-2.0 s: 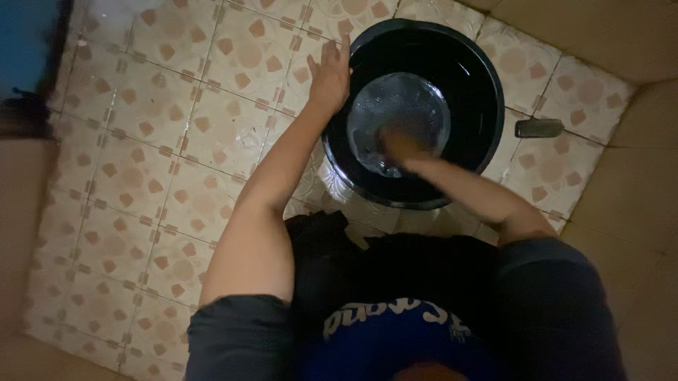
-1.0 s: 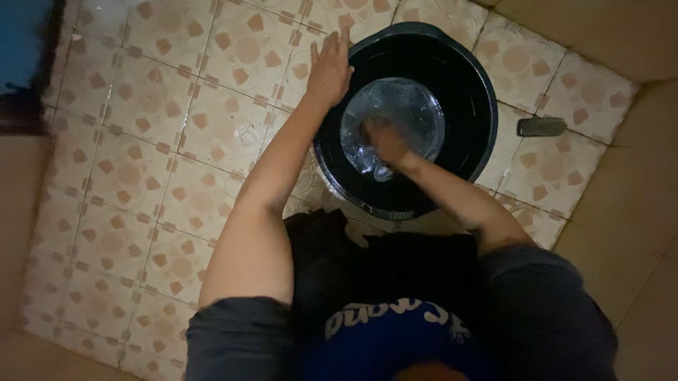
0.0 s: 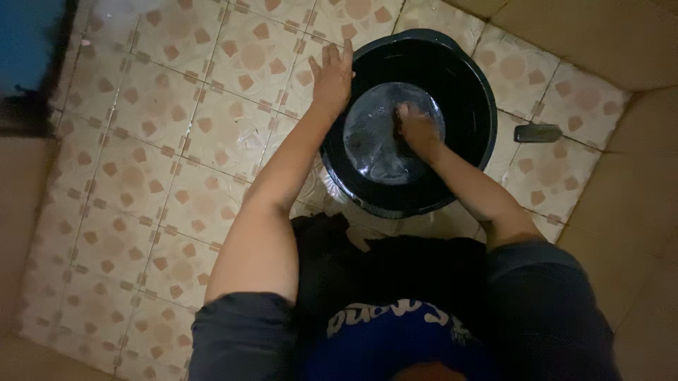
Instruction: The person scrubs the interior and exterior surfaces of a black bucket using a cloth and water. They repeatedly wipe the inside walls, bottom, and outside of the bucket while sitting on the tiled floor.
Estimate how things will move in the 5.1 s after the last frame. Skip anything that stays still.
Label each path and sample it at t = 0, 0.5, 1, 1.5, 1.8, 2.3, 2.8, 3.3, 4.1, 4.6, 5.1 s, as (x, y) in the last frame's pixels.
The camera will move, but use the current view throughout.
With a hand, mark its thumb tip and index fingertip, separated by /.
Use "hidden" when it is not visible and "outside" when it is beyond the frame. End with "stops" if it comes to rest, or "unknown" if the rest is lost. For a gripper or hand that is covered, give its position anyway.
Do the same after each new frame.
black plastic bucket: (408, 124) (408, 121) (415, 115) (408, 69) (402, 66) (409, 68) (407, 67) stops
small dark purple cloth: (402, 123) (395, 125) (414, 103) (417, 85) (367, 118) (401, 96) (397, 99) (386, 113) (399, 100) (365, 127) (361, 125)
left hand: (350, 75)/(345, 40) (352, 72)/(341, 39) (367, 55)/(363, 39) (393, 25)/outside (395, 17)/outside (400, 17)/(399, 13) (396, 17)/(396, 11) (396, 16)/(400, 9) (406, 19)/(415, 2) (403, 20)/outside (400, 17)/(406, 7)
right hand: (398, 124)/(399, 119) (396, 120)/(394, 115) (415, 105)/(420, 83) (422, 85)/(420, 73) (367, 121)/(362, 112) (395, 110)/(393, 99) (394, 109)/(392, 98) (382, 120)/(381, 111) (397, 111)/(398, 98) (364, 128)/(358, 107) (356, 123)/(346, 105)

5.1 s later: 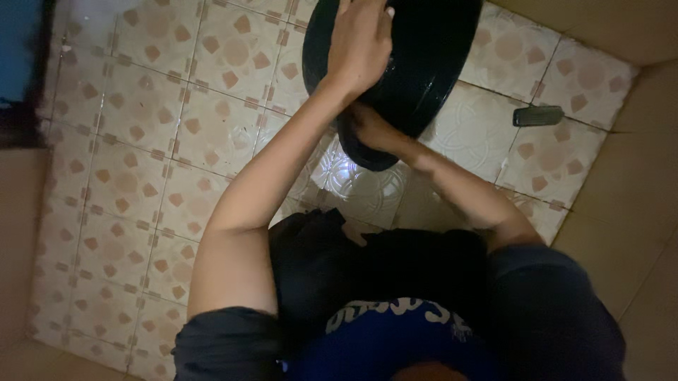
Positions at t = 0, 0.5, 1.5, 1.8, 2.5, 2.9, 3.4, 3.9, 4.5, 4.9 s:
small dark purple cloth: (355, 122) (357, 118) (362, 115) (386, 112) (385, 103) hidden hidden hidden (386, 108) (390, 104)
right hand: (350, 120)/(339, 102) (351, 117)/(340, 99) (355, 108)/(348, 99) (376, 121)/(377, 109) (377, 112)/(371, 94) (355, 107)/(349, 95) (354, 102)/(343, 100) (367, 125)/(360, 107) (376, 121)/(376, 108) (356, 105)/(347, 96)

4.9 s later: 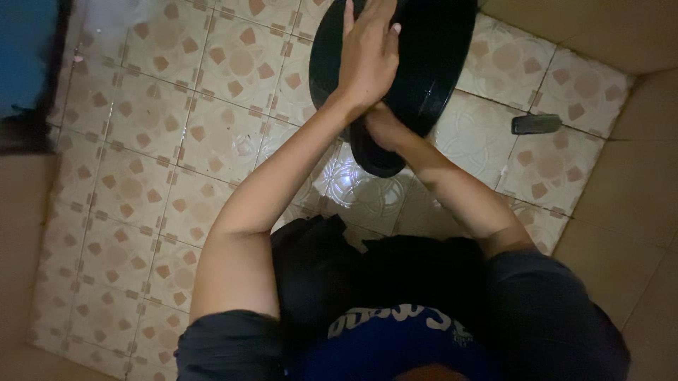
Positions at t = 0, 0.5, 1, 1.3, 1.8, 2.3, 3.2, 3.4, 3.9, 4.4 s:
black plastic bucket: (393, 69) (392, 68) (396, 69) (403, 70) (416, 69) (420, 74) (392, 79) (398, 80) stops
small dark purple cloth: (392, 109) (396, 103) (400, 98) (371, 125) (402, 84) (380, 129) (357, 143) (400, 98) (355, 152) (370, 131)
left hand: (393, 25)/outside (394, 26)/outside (396, 32)/outside (395, 30)/outside (367, 78)/(365, 6) (377, 88)/(411, 42) (374, 46)/outside (374, 52)/outside (381, 51)/outside (382, 60)/outside
right hand: (358, 109)/(350, 100) (355, 120)/(351, 107) (399, 104)/(397, 95) (374, 130)/(367, 118) (401, 95)/(404, 72) (364, 127)/(361, 111) (355, 149)/(355, 138) (400, 109)/(392, 99) (352, 149)/(341, 135) (368, 133)/(373, 129)

